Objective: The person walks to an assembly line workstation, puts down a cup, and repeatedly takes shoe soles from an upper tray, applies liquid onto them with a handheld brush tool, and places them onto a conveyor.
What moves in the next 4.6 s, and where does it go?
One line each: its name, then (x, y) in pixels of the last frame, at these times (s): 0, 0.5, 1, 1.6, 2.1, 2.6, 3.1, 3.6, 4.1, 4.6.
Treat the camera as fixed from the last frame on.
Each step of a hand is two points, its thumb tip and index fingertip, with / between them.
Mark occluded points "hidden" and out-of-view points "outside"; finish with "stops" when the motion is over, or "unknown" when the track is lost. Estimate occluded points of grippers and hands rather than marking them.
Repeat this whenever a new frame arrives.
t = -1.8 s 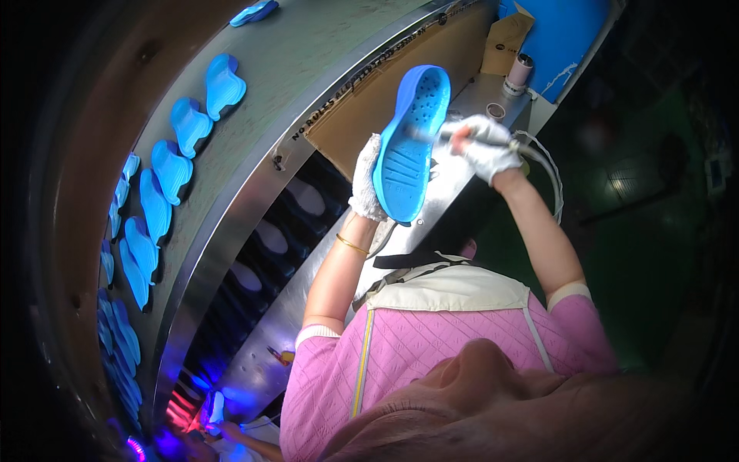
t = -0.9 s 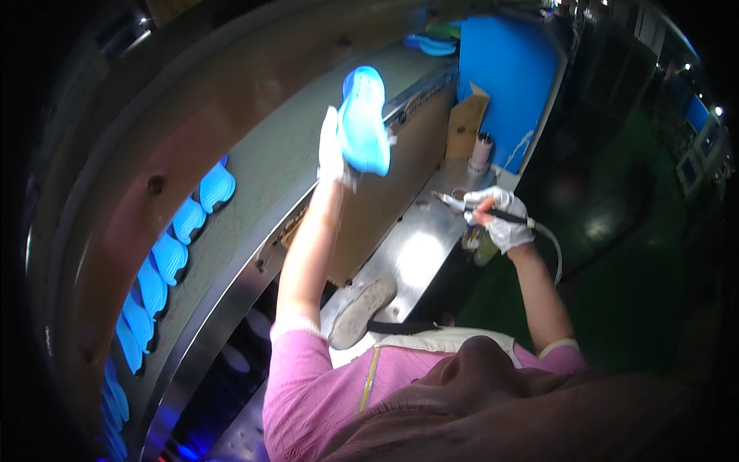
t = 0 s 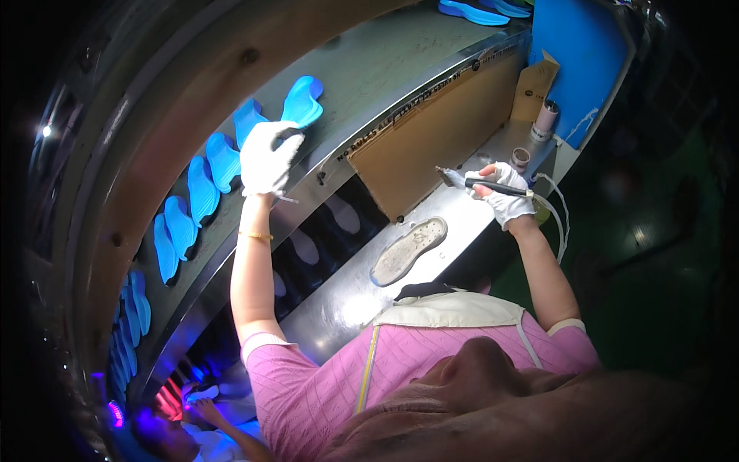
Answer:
blue shoe sole: (303, 102) (362, 268) (401, 245) (395, 256) (375, 227) (334, 215) (375, 199) (403, 205) (383, 201) (395, 232)
black brush tool with hose: (485, 184) (476, 212) (412, 223) (424, 264) (426, 259) (436, 256) (434, 264) (442, 250) (457, 240) (468, 223)
left hand: (296, 140)/(292, 128) (314, 176)/(343, 199) (344, 210)/(390, 195) (341, 210)/(395, 202) (329, 231)/(400, 207) (290, 239)/(352, 180) (321, 216)/(403, 180) (390, 170)/(412, 188) (363, 166)/(397, 186) (363, 223)/(399, 214)
right hand: (476, 187)/(480, 177) (463, 211)/(469, 201) (399, 222)/(403, 213) (412, 267)/(416, 259) (416, 267)/(419, 258) (421, 268)/(423, 258) (425, 275)/(425, 268) (433, 269)/(431, 263) (446, 254)/(447, 253) (451, 221)/(460, 213)

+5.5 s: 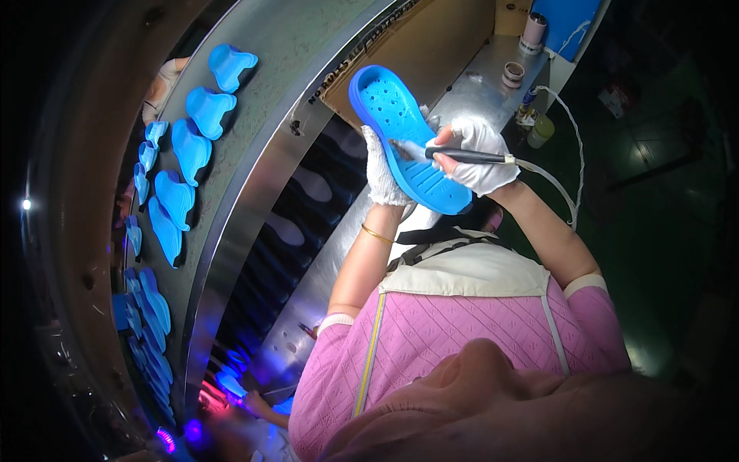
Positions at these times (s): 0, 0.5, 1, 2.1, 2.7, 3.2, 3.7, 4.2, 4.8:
blue shoe sole: (406, 139) (381, 136) (377, 116) (392, 113) (420, 124) (407, 114) (393, 104) outside outside
black brush tool with hose: (455, 154) (452, 181) (457, 170) (433, 178) (463, 141) (468, 130) (475, 73) (547, 92) (466, 118)
left hand: (362, 128)/(406, 107) (336, 129)/(385, 103) (336, 139)/(385, 98) (353, 105)/(399, 104) (394, 100)/(421, 114) (372, 111)/(421, 111) (364, 107)/(405, 102) outside (262, 67)/(263, 58)
right hand: (435, 161)/(439, 147) (438, 187)/(438, 175) (445, 171)/(450, 164) (426, 190)/(424, 182) (454, 159)/(455, 150) (460, 133)/(461, 125) (466, 88)/(467, 82) (531, 92)/(538, 88) (458, 127)/(464, 118)

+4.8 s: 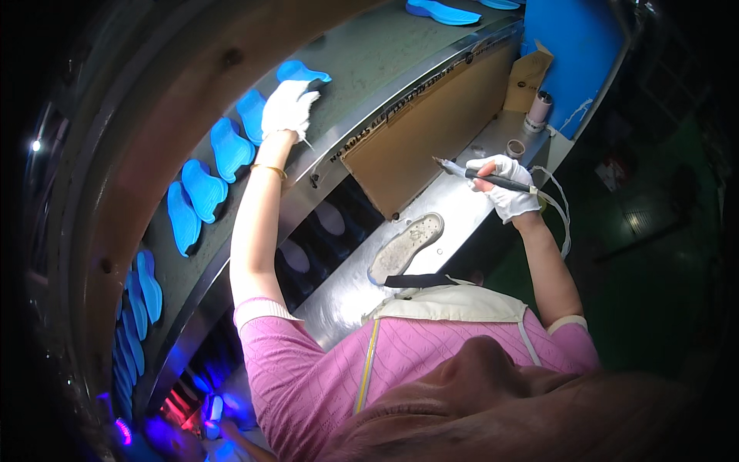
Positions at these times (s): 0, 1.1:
blue shoe sole: (300, 76) (425, 114)
black brush tool with hose: (485, 177) (559, 188)
left hand: (317, 95)/(318, 87) (318, 62)/(340, 70)
right hand: (477, 183)/(483, 177) (543, 184)/(552, 178)

